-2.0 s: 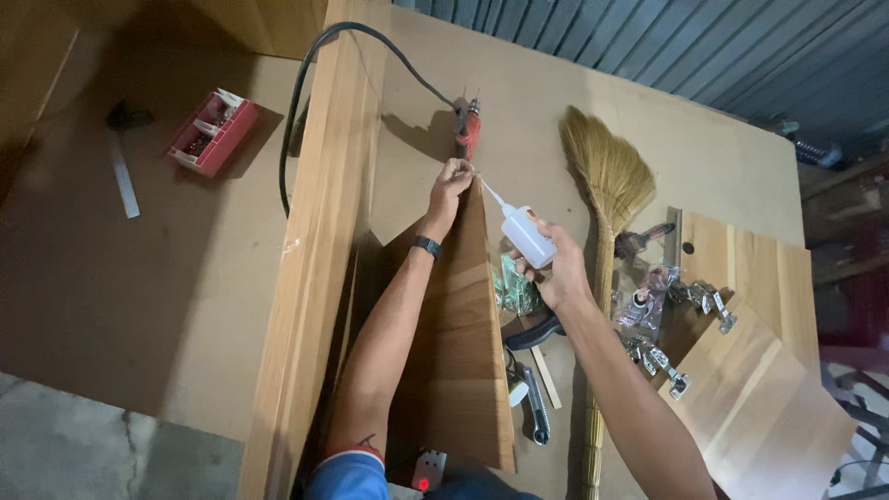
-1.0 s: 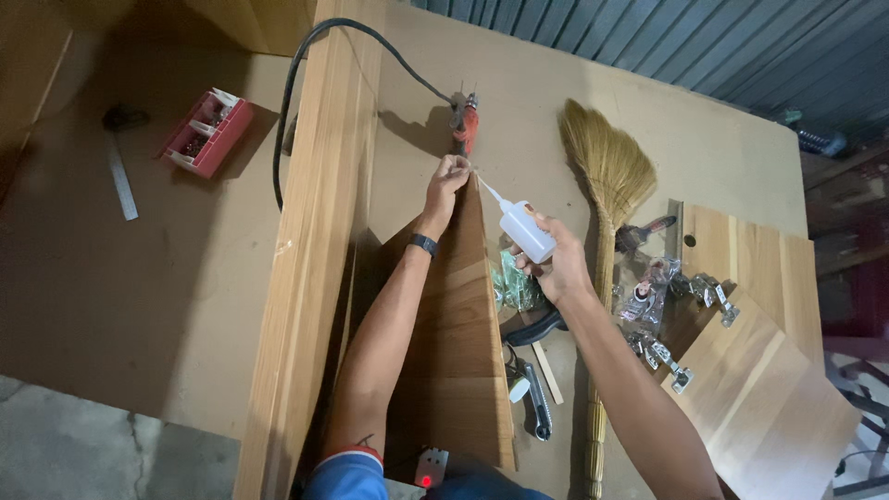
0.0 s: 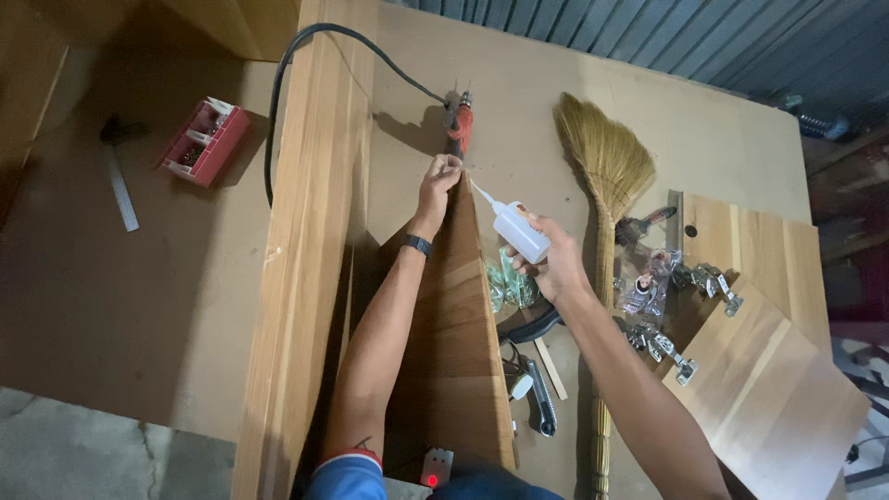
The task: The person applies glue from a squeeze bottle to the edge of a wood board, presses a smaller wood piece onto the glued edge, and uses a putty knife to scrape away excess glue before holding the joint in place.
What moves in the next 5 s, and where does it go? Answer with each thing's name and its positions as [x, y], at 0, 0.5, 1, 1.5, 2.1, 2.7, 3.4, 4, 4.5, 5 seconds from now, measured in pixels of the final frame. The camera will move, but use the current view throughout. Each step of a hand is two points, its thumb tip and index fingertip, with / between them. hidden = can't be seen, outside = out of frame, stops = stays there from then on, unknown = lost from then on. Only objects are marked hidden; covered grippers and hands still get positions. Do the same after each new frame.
white plastic glue squeeze bottle: [520, 232] [520, 235] [521, 238] [524, 245] [524, 244] [528, 251] [528, 256] [524, 249] [521, 237] [516, 227]
right hand: [531, 214]/[511, 220] [528, 212]/[509, 226] [531, 217]/[511, 230] [531, 222]/[515, 237] [532, 226]/[518, 242] [536, 232]/[521, 246] [536, 236]/[527, 253] [533, 229]/[522, 249] [529, 221]/[515, 230] [526, 206]/[508, 220]

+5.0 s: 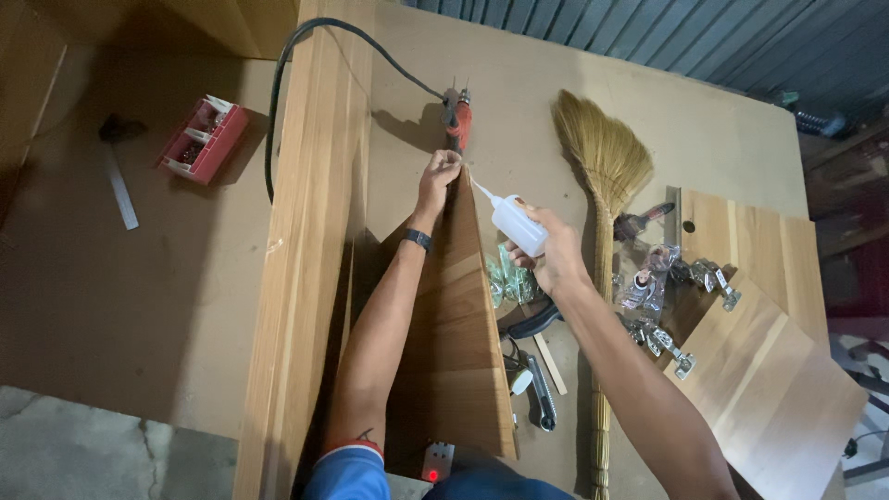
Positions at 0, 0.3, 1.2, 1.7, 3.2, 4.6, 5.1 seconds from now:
white plastic glue squeeze bottle: [518, 225] [516, 222] [511, 218] [515, 222] [522, 252] [527, 286] [489, 301]
wooden cabinet door board: [457, 333] [456, 333] [455, 334] [456, 334] [453, 328] [400, 314] [421, 311]
left hand: [458, 162]/[456, 158] [458, 163]/[456, 159] [458, 164]/[456, 158] [459, 164]/[456, 158] [457, 161]/[456, 154] [421, 153]/[426, 157] [419, 150]/[433, 145]
right hand: [528, 204]/[510, 218] [524, 202]/[508, 216] [519, 199]/[505, 209] [523, 199]/[507, 216] [534, 233]/[522, 251] [503, 298]/[525, 280] [480, 311]/[494, 284]

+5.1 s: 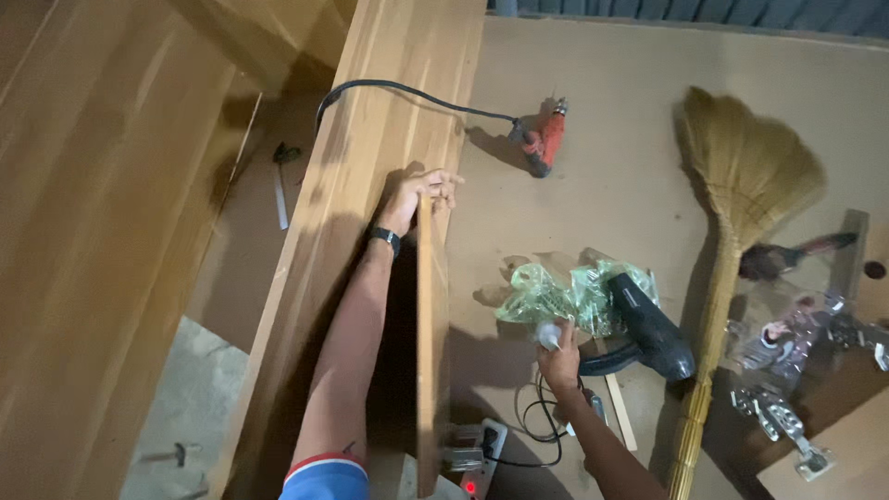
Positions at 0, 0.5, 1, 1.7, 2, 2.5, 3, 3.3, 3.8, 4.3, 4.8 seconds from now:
white plastic glue squeeze bottle: [549, 333] [551, 336] [558, 353] [535, 363] [517, 343] [541, 282] [584, 238] [576, 239] stops
wooden cabinet door board: [429, 340] [464, 335] [441, 318] [429, 316] [423, 305] [420, 297] [418, 290] [427, 281] [464, 336] [486, 335] [476, 355]
silver and black utility knife: [594, 411] [594, 411] [594, 411] [594, 411] [594, 411] [594, 411] [594, 411] [594, 411] [601, 422] [611, 420] [540, 268]
left hand: [439, 189]/[459, 181] [476, 192]/[507, 177] [470, 183]/[463, 185] [436, 244]/[396, 207] [398, 318]/[371, 286] [396, 328]/[367, 308] [395, 310]/[372, 305] [403, 314]/[390, 313] [478, 334]/[467, 295] [500, 337]/[490, 303] [495, 357]/[488, 295]
right hand: [539, 341]/[556, 316] [549, 357]/[568, 313] [629, 401]/[648, 370] [527, 385]/[556, 368] [504, 346]/[520, 320] [498, 279]/[503, 271] [553, 257]/[566, 247] [544, 274]/[531, 257] [588, 426]/[612, 396] [603, 412]/[607, 381] [536, 274]/[540, 233]

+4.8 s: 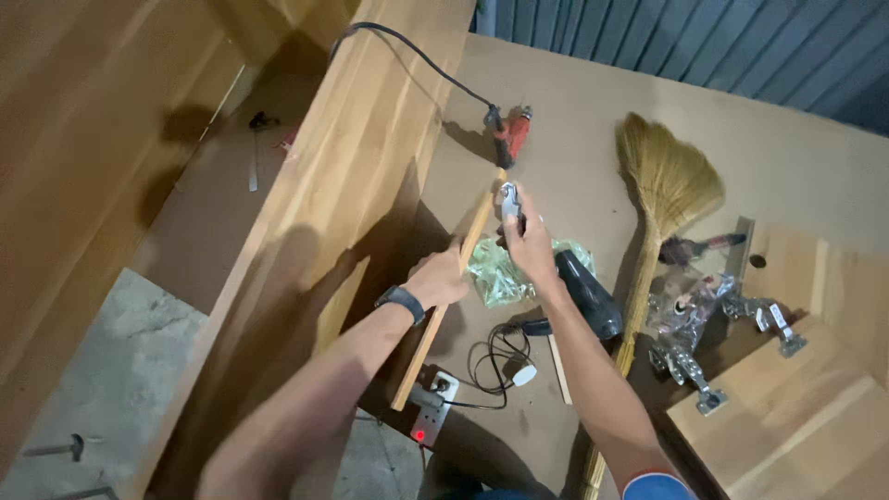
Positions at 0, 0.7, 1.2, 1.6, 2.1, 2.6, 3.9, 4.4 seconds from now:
wooden cabinet door board: [447, 289] [426, 293] [425, 289] [417, 289] [419, 286] [419, 288] [419, 279] [409, 278]
silver and black utility knife: [511, 210] [468, 204] [450, 198] [459, 175] [442, 193] [465, 160] [445, 181] [456, 156]
left hand: [466, 287]/[462, 239] [449, 286]/[440, 264] [447, 279]/[440, 259] [433, 280]/[435, 258] [433, 273]/[433, 251] [437, 277]/[435, 250] [434, 273]/[429, 248] [420, 279]/[421, 244]
right hand: [507, 216]/[513, 184] [483, 229]/[500, 196] [482, 219]/[486, 192] [490, 200]/[492, 169] [469, 220]/[468, 190] [495, 186]/[497, 153] [470, 216]/[468, 185] [487, 182]/[484, 145]

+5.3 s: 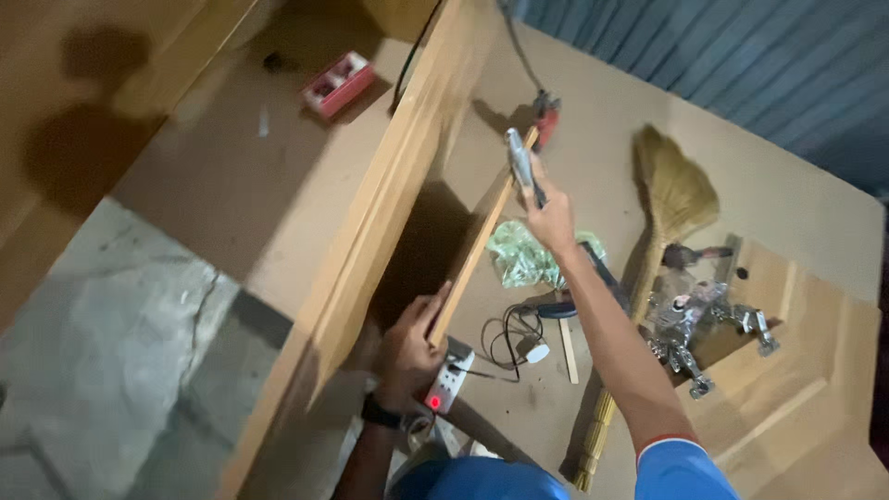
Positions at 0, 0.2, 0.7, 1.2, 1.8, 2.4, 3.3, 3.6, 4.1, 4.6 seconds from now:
wooden cabinet door board: [475, 250] [473, 243] [468, 233] [451, 221] [465, 240] [461, 236] [464, 242] [463, 244] [468, 246] [477, 244]
silver and black utility knife: [522, 167] [526, 156] [537, 129] [509, 194] [510, 193] [516, 156] [524, 139] [525, 129] [531, 180] [552, 162]
left hand: [441, 337]/[443, 284] [437, 333]/[444, 280] [435, 338]/[440, 279] [433, 321]/[436, 257] [465, 257]/[463, 250] [458, 281]/[469, 219] [487, 212]/[495, 162] [485, 214]/[488, 175] [490, 220]/[495, 172] [503, 225]/[508, 169]
right hand: [523, 183]/[534, 152] [529, 175]/[537, 144] [536, 149]/[549, 120] [509, 210]/[516, 186] [515, 216]/[516, 182] [513, 178]/[517, 150] [515, 163]/[525, 136] [519, 150]/[531, 120] [525, 189]/[536, 169] [543, 182]/[557, 163]

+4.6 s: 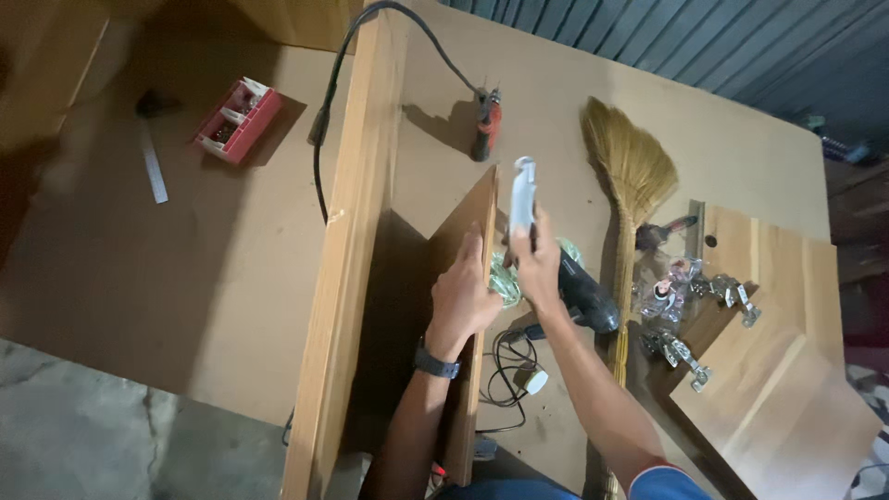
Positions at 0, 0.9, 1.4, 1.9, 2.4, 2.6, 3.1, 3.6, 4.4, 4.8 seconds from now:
wooden cabinet door board: [461, 326] [454, 329] [454, 328] [456, 334] [465, 331] [465, 330] [461, 320] [462, 326] [433, 321] [437, 295]
silver and black utility knife: [522, 201] [507, 153] [499, 211] [499, 215] [510, 191] [508, 190] [500, 188] [498, 173] [496, 188] [503, 242]
left hand: [487, 298]/[476, 225] [479, 293]/[465, 234] [482, 292]/[469, 221] [481, 294]/[470, 214] [489, 295]/[482, 223] [491, 296]/[481, 221] [488, 290]/[477, 229] [494, 267]/[484, 239] [443, 265]/[431, 197] [437, 250]/[419, 211]
right hand: [517, 228]/[527, 200] [507, 167]/[507, 150] [506, 233]/[517, 198] [496, 227]/[513, 194] [505, 197]/[513, 170] [508, 192]/[519, 163] [502, 199]/[513, 158] [496, 193]/[498, 176] [494, 198]/[483, 183] [496, 269]/[491, 258]

